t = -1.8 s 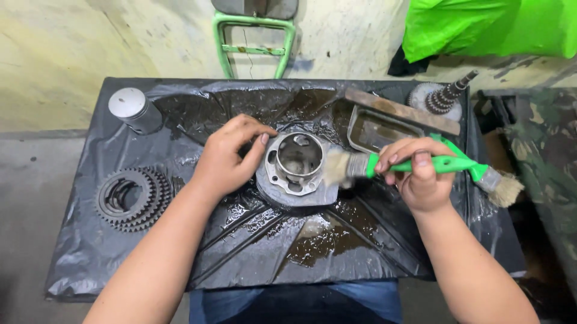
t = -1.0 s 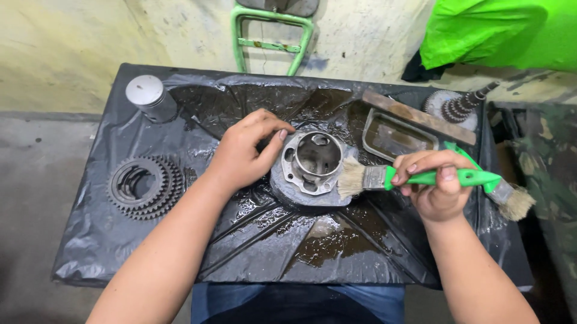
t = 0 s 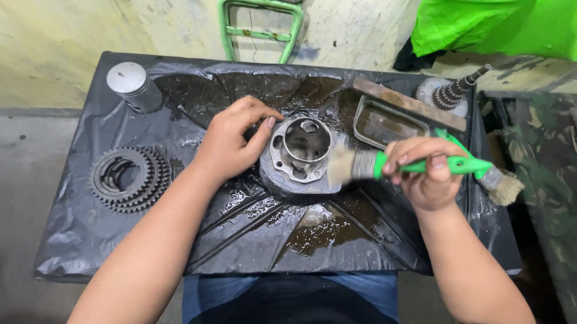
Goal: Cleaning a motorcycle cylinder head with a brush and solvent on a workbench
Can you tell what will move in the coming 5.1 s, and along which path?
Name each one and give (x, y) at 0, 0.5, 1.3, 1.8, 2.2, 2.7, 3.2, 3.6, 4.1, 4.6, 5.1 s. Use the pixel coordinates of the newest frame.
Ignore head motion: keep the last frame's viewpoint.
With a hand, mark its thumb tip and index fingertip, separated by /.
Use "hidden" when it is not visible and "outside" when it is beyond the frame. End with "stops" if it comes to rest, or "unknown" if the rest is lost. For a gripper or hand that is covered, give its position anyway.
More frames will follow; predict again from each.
green-handled paintbrush: (398, 166) (393, 175) (399, 165) (400, 174) (403, 167) (400, 164) (396, 161) (400, 164) (397, 162) (396, 154) (404, 130)
left hand: (272, 119)/(281, 116) (273, 118)/(281, 117) (273, 119)/(282, 116) (273, 120)/(282, 117) (273, 120)/(282, 117) (273, 120)/(282, 116) (278, 142)/(289, 113) (294, 161)/(299, 114) (297, 168)/(304, 113) (296, 168)/(301, 116) (290, 156)/(297, 120)
right hand: (435, 152)/(401, 164) (425, 164)/(394, 177) (430, 156)/(399, 167) (429, 162)/(399, 175) (431, 159)/(400, 168) (429, 148)/(399, 161) (429, 142)/(399, 157) (432, 145)/(403, 160) (434, 144)/(401, 156) (430, 135)/(401, 147) (437, 113)/(419, 121)

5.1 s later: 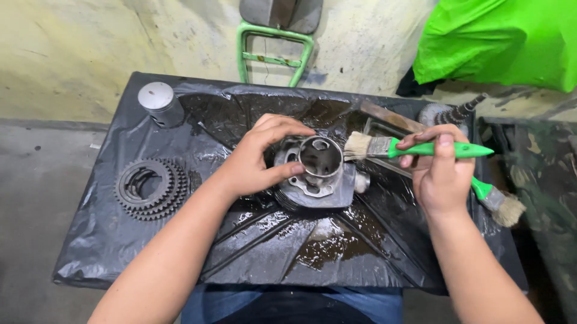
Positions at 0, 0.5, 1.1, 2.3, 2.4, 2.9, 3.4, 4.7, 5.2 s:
green-handled paintbrush: (411, 148) (371, 117) (408, 127) (406, 152) (405, 155) (403, 164) (401, 161) (401, 170) (401, 164)
left hand: (306, 168)/(313, 135) (294, 145)/(307, 130) (304, 153)/(310, 132) (309, 168)/(316, 134) stops
right hand: (443, 133)/(425, 141) (379, 92)/(367, 105) (438, 94)/(411, 114) (428, 135)/(404, 149) (429, 136)/(405, 152) (431, 140)/(403, 160) (432, 134)/(404, 154) (424, 149)/(398, 167) (419, 148)/(401, 163)

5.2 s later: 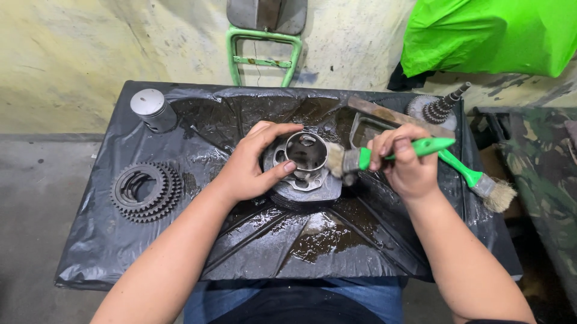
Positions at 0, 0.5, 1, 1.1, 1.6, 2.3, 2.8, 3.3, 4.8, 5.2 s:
green-handled paintbrush: (382, 155) (387, 162) (403, 154) (401, 157) (385, 170) (376, 172) (375, 180) (375, 169) (373, 165) (378, 163)
right hand: (398, 138)/(384, 154) (404, 136)/(387, 160) (426, 128)/(406, 150) (423, 127)/(404, 151) (386, 143)/(376, 164) (409, 155)/(375, 169) (393, 172)/(368, 183) (372, 172)/(365, 181) (379, 167)/(371, 184) (405, 131)/(387, 163)

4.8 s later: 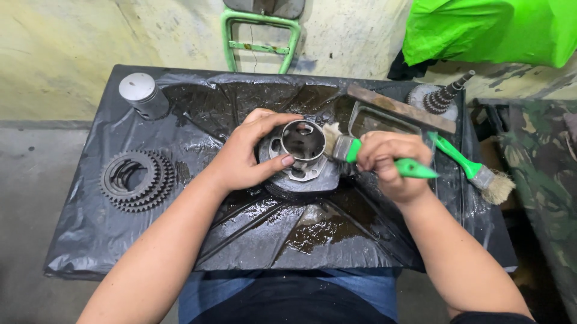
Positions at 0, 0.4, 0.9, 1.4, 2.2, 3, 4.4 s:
green-handled paintbrush: (372, 156) (378, 153) (359, 161) (382, 161) (386, 154) stops
right hand: (379, 158)/(369, 176) (406, 120)/(386, 154) (378, 141)/(364, 164) (409, 145)/(388, 170) (409, 125)/(394, 158) (406, 123)/(388, 152) (400, 138)/(384, 162)

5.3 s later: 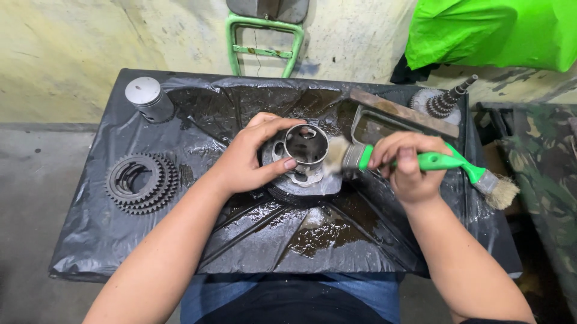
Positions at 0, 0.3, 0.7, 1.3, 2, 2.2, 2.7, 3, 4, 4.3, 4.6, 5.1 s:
green-handled paintbrush: (386, 158) (388, 146) (383, 155) (389, 142) (376, 166) (385, 160) (382, 171) (390, 139) (384, 147) (386, 160) (371, 172) (368, 171)
right hand: (404, 144)/(388, 165) (402, 126)/(388, 149) (407, 129)/(386, 155) (404, 123)/(388, 146) (379, 165)/(370, 181) (407, 128)/(390, 162) (395, 168)/(380, 184) (412, 116)/(392, 143) (393, 131)/(385, 158) (404, 143)/(391, 170) (359, 183)/(367, 193) (354, 185)/(363, 193)

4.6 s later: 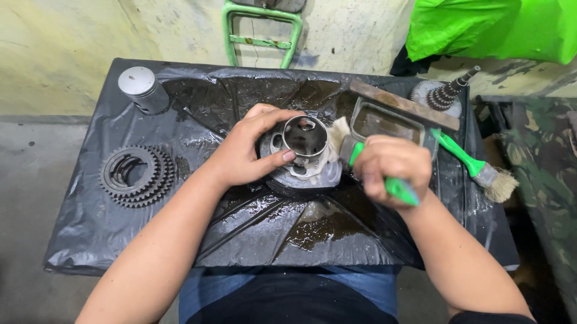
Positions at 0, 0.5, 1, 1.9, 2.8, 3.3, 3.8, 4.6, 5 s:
green-handled paintbrush: (371, 165) (369, 163) (372, 156) (384, 158) (386, 155) (383, 151) (394, 149) (388, 150) (394, 145)
left hand: (295, 157)/(301, 115) (295, 156)/(301, 114) (295, 157)/(301, 115) (296, 156)/(301, 111) (271, 106)/(267, 84) (268, 103)/(265, 97) (267, 106)/(270, 97) (274, 113)/(282, 112) (274, 113)/(282, 112)
right hand: (360, 176)/(367, 186) (355, 178)/(363, 186) (360, 170)/(365, 175) (403, 138)/(390, 168) (398, 138)/(387, 166) (393, 141)/(382, 166) (419, 126)/(402, 157) (398, 136)/(388, 161) (405, 126)/(394, 155)

